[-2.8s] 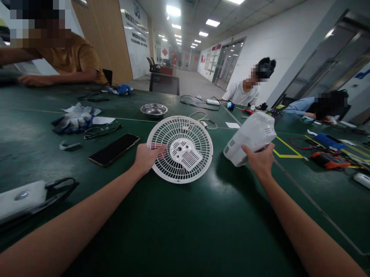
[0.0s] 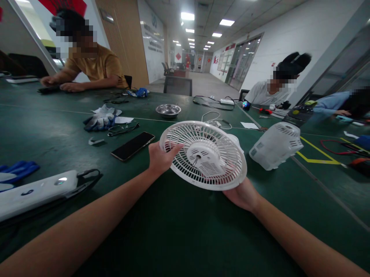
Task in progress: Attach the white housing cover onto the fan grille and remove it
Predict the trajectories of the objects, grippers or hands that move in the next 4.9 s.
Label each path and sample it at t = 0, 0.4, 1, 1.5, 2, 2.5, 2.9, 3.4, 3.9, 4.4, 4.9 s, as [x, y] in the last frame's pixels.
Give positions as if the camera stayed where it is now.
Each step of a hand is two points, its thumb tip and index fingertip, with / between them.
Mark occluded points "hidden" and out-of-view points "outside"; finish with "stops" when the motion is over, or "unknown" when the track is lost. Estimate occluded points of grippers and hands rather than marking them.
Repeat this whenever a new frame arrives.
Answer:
white round fan grille with motor: [203, 155] [207, 165] [194, 171] [194, 171] [194, 171] [194, 171] [194, 171] [194, 171] [195, 176] [192, 186] [192, 183]
white vented housing cover: [231, 144] [231, 144] [231, 144] [231, 144] [231, 144] [231, 144] [230, 148] [229, 147] [211, 158] [208, 165] [207, 165]
left hand: [181, 144]/[178, 146] [172, 133]/[185, 147] [184, 148]/[187, 151] [183, 149]/[186, 150] [183, 149]/[186, 150] [183, 149]/[187, 150] [183, 149]/[187, 150] [186, 149]/[187, 143] [194, 156]/[198, 144] [197, 174]/[200, 157] [198, 177]/[201, 159]
right hand: [226, 162]/[207, 161] [229, 164]/[224, 155] [229, 162]/[230, 153] [241, 157]/[239, 153] [244, 157]/[242, 153] [245, 158]/[241, 156] [233, 155]/[241, 139] [241, 147]/[233, 142] [214, 171]/[223, 144] [214, 175]/[216, 146] [208, 178]/[216, 145]

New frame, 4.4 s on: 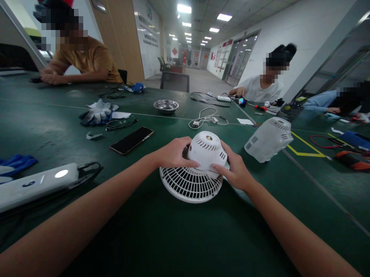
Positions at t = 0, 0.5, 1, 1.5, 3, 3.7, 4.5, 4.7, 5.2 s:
white round fan grille with motor: [191, 175] [191, 173] [195, 167] [196, 167] [197, 166] [196, 171] [195, 171] [197, 164] [198, 165]
left hand: [196, 164]/[199, 149] [197, 167]/[200, 150] [201, 177]/[203, 126] [199, 175]/[204, 128] [203, 169]/[199, 128] [203, 167]/[201, 144] [199, 166]/[200, 144] [194, 160]/[202, 131] [195, 170]/[207, 133]
right hand: [211, 165]/[214, 138] [207, 168]/[214, 137] [213, 170]/[216, 138] [212, 172]/[214, 139] [209, 163]/[221, 134] [212, 163]/[220, 135] [209, 166]/[218, 132] [208, 170]/[214, 137] [208, 173]/[214, 138]

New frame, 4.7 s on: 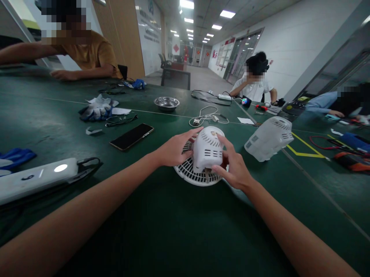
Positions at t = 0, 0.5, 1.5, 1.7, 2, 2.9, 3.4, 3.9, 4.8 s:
white round fan grille with motor: [198, 162] [199, 162] [201, 161] [202, 158] [200, 156] [203, 148] [196, 143] stops
white vented housing cover: [208, 148] [206, 147] [210, 146] [213, 145] [213, 142] [220, 143] [239, 144] [239, 144] hidden
white vented housing cover: [278, 132] [278, 132] [278, 132] [278, 132] [278, 132] [278, 132] [278, 132] [274, 133] [285, 124]
stack of white housing covers: [269, 138] [269, 138] [269, 138] [269, 138] [269, 138] [269, 138] [269, 138] [270, 138] [275, 133]
left hand: [195, 158]/[204, 128] [196, 167]/[209, 130] [205, 172]/[208, 131] [200, 158]/[203, 130] [184, 137]/[184, 133] [188, 142]/[186, 143] [182, 140]/[180, 140] stops
right hand: [209, 167]/[216, 135] [209, 170]/[215, 135] [205, 166]/[219, 133] [215, 158]/[224, 131] [215, 158]/[227, 132] [227, 144]/[226, 137] [245, 145]/[254, 134] [258, 145]/[278, 141] [263, 138]/[285, 134]

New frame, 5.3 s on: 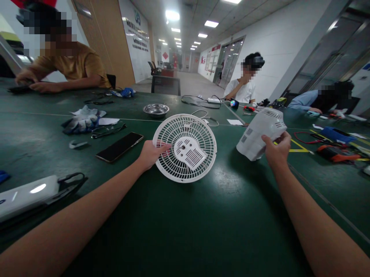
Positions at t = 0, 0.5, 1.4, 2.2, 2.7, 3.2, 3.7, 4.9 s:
white round fan grille with motor: [185, 148] [186, 148] [187, 149] [188, 159] [182, 166] [182, 166] [183, 168] [182, 176]
white vented housing cover: [271, 125] [254, 130] [214, 140] [214, 140] [214, 140] [213, 143] [198, 138] [194, 156]
left hand: [171, 146]/[169, 146] [171, 146]/[169, 146] [171, 145]/[169, 146] [153, 133]/[169, 148] [169, 146]/[172, 147] [170, 153]/[176, 144] [172, 155]/[179, 148] [188, 171]/[187, 153]

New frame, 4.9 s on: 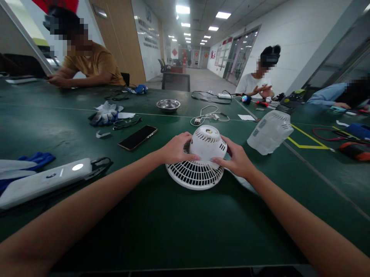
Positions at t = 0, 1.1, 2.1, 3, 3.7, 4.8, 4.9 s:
white round fan grille with motor: [195, 165] [200, 171] [201, 153] [207, 145] [198, 141] stops
white vented housing cover: [208, 145] [206, 152] [213, 139] [226, 143] [244, 142] hidden hidden
white vented housing cover with QR label: [279, 125] [279, 125] [279, 125] [279, 125] [276, 128] [268, 115] [275, 117]
stack of white housing covers: [270, 132] [270, 132] [270, 132] [270, 132] [273, 135] [262, 129] [268, 130]
left hand: [200, 160]/[199, 144] [200, 170]/[200, 129] [181, 135]/[183, 131] [191, 143]/[189, 142] [185, 142]/[183, 139] stops
right hand: [211, 161]/[213, 136] [210, 170]/[211, 136] [210, 157]/[224, 127] [233, 138]/[234, 131] [265, 136]/[289, 126] [253, 134]/[271, 129] [259, 134]/[276, 130]

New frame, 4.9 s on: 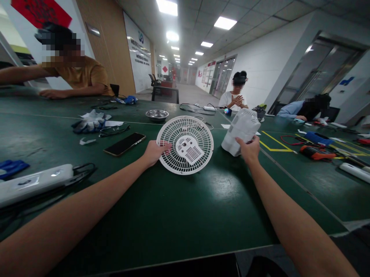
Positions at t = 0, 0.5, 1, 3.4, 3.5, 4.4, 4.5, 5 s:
white round fan grille with motor: [185, 145] [185, 145] [186, 145] [180, 161] [180, 161] [177, 166] stops
white vented housing cover with QR label: [247, 124] [249, 125] [240, 120] [206, 141] [208, 140] [185, 147] stops
stack of white housing covers: [240, 133] [242, 134] [234, 140] stops
right hand: [235, 138]/[249, 135] [245, 133]/[257, 127] [237, 133]/[252, 123] [206, 148]/[214, 137] [211, 141]/[216, 137] [192, 159]/[197, 135] stops

